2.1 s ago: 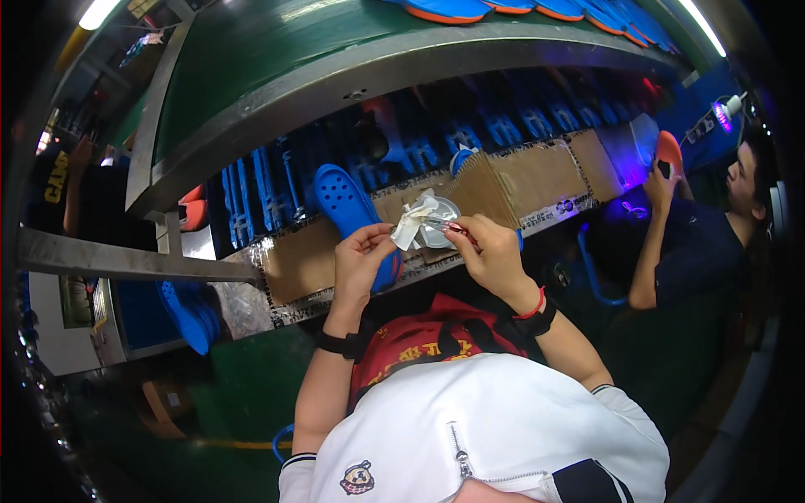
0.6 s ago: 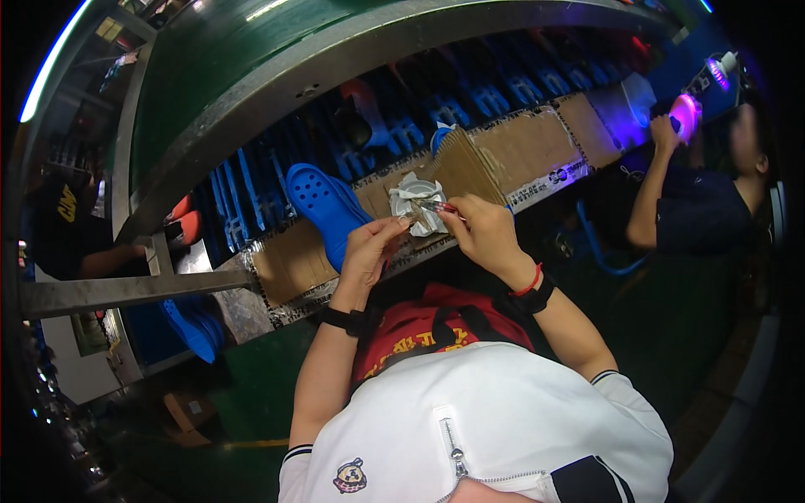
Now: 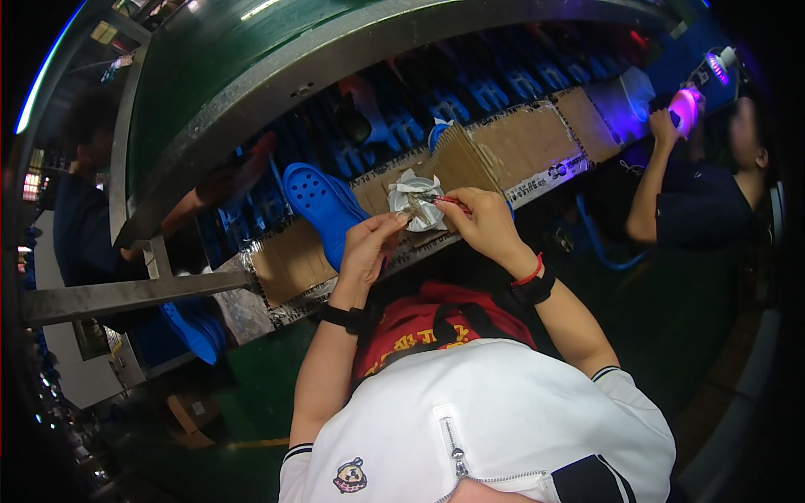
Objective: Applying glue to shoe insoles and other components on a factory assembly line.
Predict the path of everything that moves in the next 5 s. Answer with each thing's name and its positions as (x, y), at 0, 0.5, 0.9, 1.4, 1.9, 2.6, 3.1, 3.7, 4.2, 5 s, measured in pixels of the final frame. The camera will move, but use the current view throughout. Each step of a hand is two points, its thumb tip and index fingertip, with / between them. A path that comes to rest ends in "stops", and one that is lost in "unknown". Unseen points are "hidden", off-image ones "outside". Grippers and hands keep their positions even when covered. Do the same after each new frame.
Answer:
metal clip with white cloth: (415, 205) (413, 204) (412, 206) (412, 209) (412, 205) (413, 208) (410, 207) (413, 206) (390, 207) (392, 207)
left hand: (400, 218)/(403, 216) (398, 219)/(402, 219) (398, 222)/(403, 220) (394, 222)/(400, 222) (393, 222)/(398, 222) (397, 225)/(402, 225) (396, 225)/(401, 223) (396, 225)/(401, 223) (374, 235)/(378, 219) (377, 232)/(381, 222)

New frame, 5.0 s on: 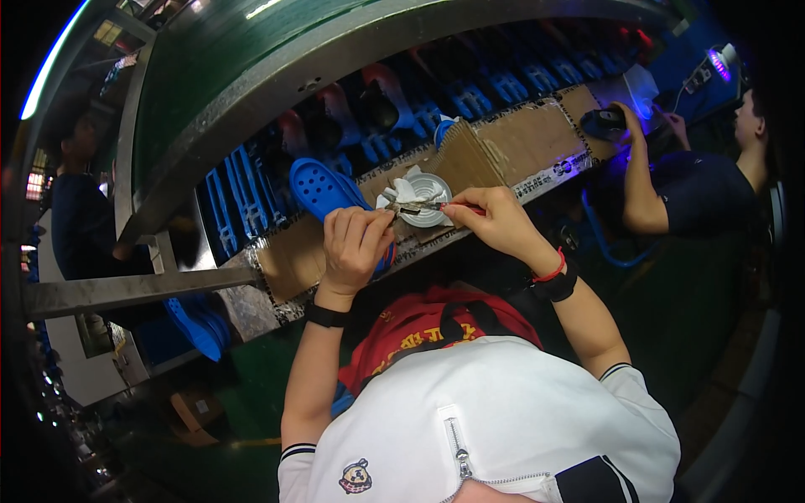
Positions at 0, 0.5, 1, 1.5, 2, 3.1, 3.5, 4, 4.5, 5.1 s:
metal clip with white cloth: (399, 201) (399, 203) (399, 203) (399, 205) (397, 206) (397, 204) (391, 203) (392, 206) (393, 206) (383, 204)

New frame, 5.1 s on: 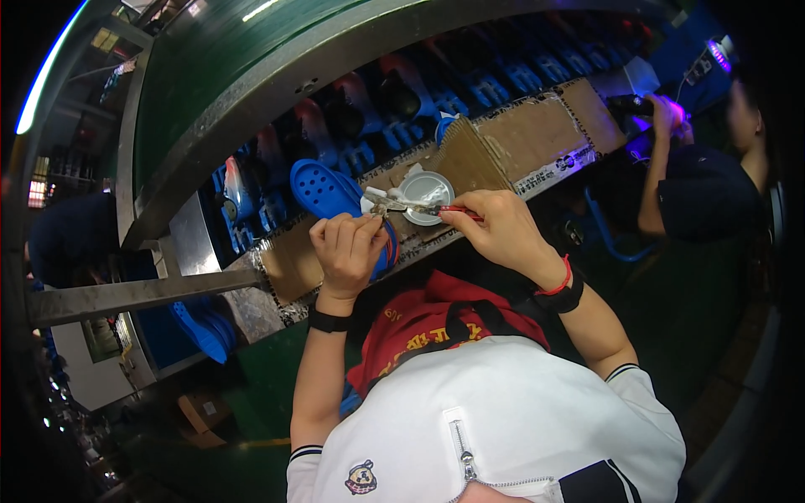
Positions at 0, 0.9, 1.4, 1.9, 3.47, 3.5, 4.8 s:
red utility knife: (452, 210) (453, 208) (453, 210) (452, 207) (453, 217) (454, 216) (468, 209)
metal clip with white cloth: (384, 204) (380, 201) (387, 204) (389, 205) (386, 208) (387, 208) (396, 218)
left hand: (377, 226)/(378, 220) (375, 223)/(377, 218) (382, 227)/(383, 221) (383, 228)/(385, 224) (380, 236)/(382, 227) (381, 236)/(383, 228) (368, 242)/(351, 224)
right hand: (448, 213)/(454, 211) (454, 213)/(451, 214) (453, 212)/(456, 213) (450, 211)/(458, 216) (455, 220)/(460, 221) (453, 218)/(459, 220) (470, 214)/(468, 210)

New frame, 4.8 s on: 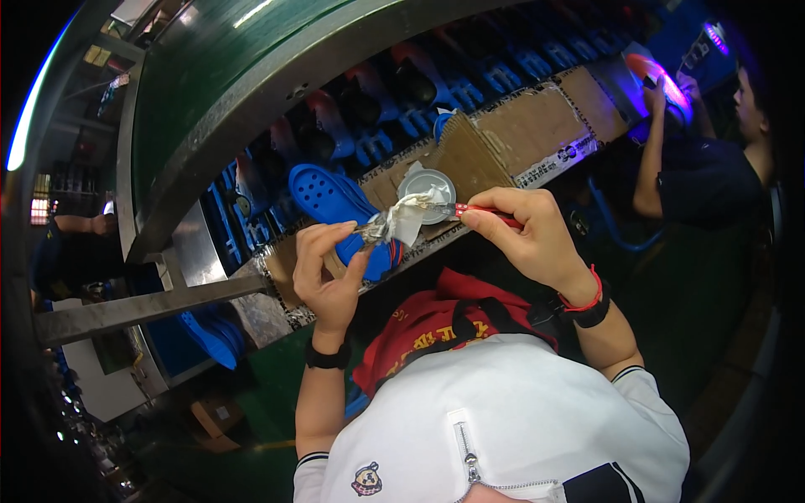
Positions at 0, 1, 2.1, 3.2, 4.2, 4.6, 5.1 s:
red utility knife: (468, 210) (423, 236) (424, 224) (431, 219) (418, 208) (416, 213) (414, 214)
metal clip with white cloth: (395, 221) (370, 242) (373, 226) (373, 225) (371, 217) (379, 218) (379, 217)
left hand: (368, 246)/(349, 230) (361, 264)/(387, 240) (365, 248)/(389, 232) (362, 247)/(390, 230) (362, 241)/(387, 222) (372, 244)/(393, 225) (374, 242)/(397, 228)
right hand: (470, 215)/(468, 210) (424, 247)/(432, 235) (426, 229)/(432, 228) (434, 228)/(442, 219) (419, 216)/(437, 218) (420, 225)/(436, 220) (421, 227)/(435, 219)

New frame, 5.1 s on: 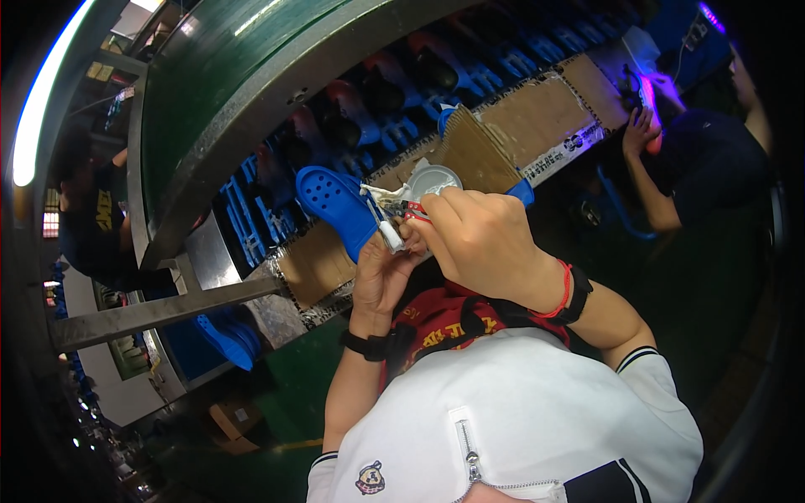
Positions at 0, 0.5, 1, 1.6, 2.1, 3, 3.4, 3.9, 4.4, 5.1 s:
red utility knife: (415, 210) (420, 193) (417, 208) (417, 200) (423, 204) (424, 201) (425, 203) (420, 192) (426, 201) (429, 206)
metal clip with white cloth: (382, 215) (383, 213) (380, 216) (380, 214) (393, 210) (399, 209) stops
left hand: (378, 240)/(402, 225) (379, 244)/(405, 227) (375, 240)/(399, 225) (379, 244)/(403, 225) (377, 234)/(380, 219) (383, 232)/(387, 219) (382, 228)/(385, 218) (393, 232)/(393, 222) stops
right hand: (423, 223)/(436, 215) (423, 208)/(443, 209) (418, 222)/(440, 218) (419, 212)/(437, 209) (427, 215)/(445, 212) (429, 210)/(447, 205) (433, 214)/(443, 204) (430, 203)/(445, 198) (433, 203)/(449, 200) (434, 217)/(448, 209)

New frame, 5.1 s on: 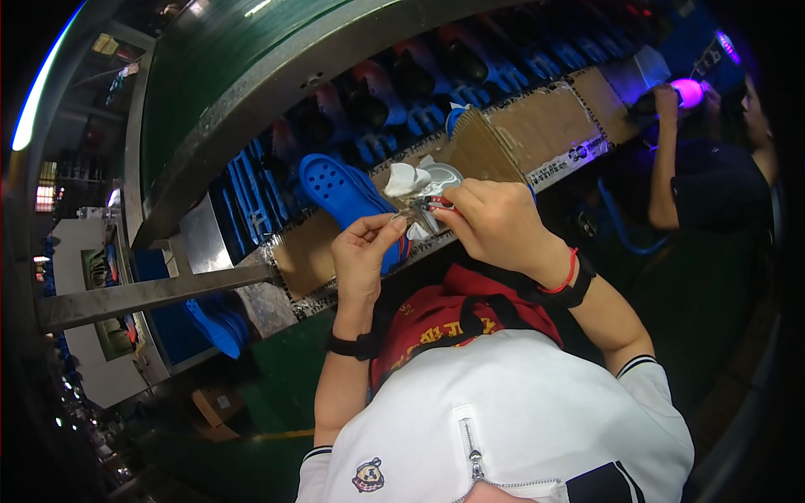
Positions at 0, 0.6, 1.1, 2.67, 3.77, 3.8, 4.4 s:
left hand: (397, 223)/(394, 216) (392, 222)/(392, 218) (387, 217)/(390, 215) (390, 234)/(394, 218) (397, 224)/(386, 207) (397, 224)/(385, 207) (396, 217)/(381, 202)

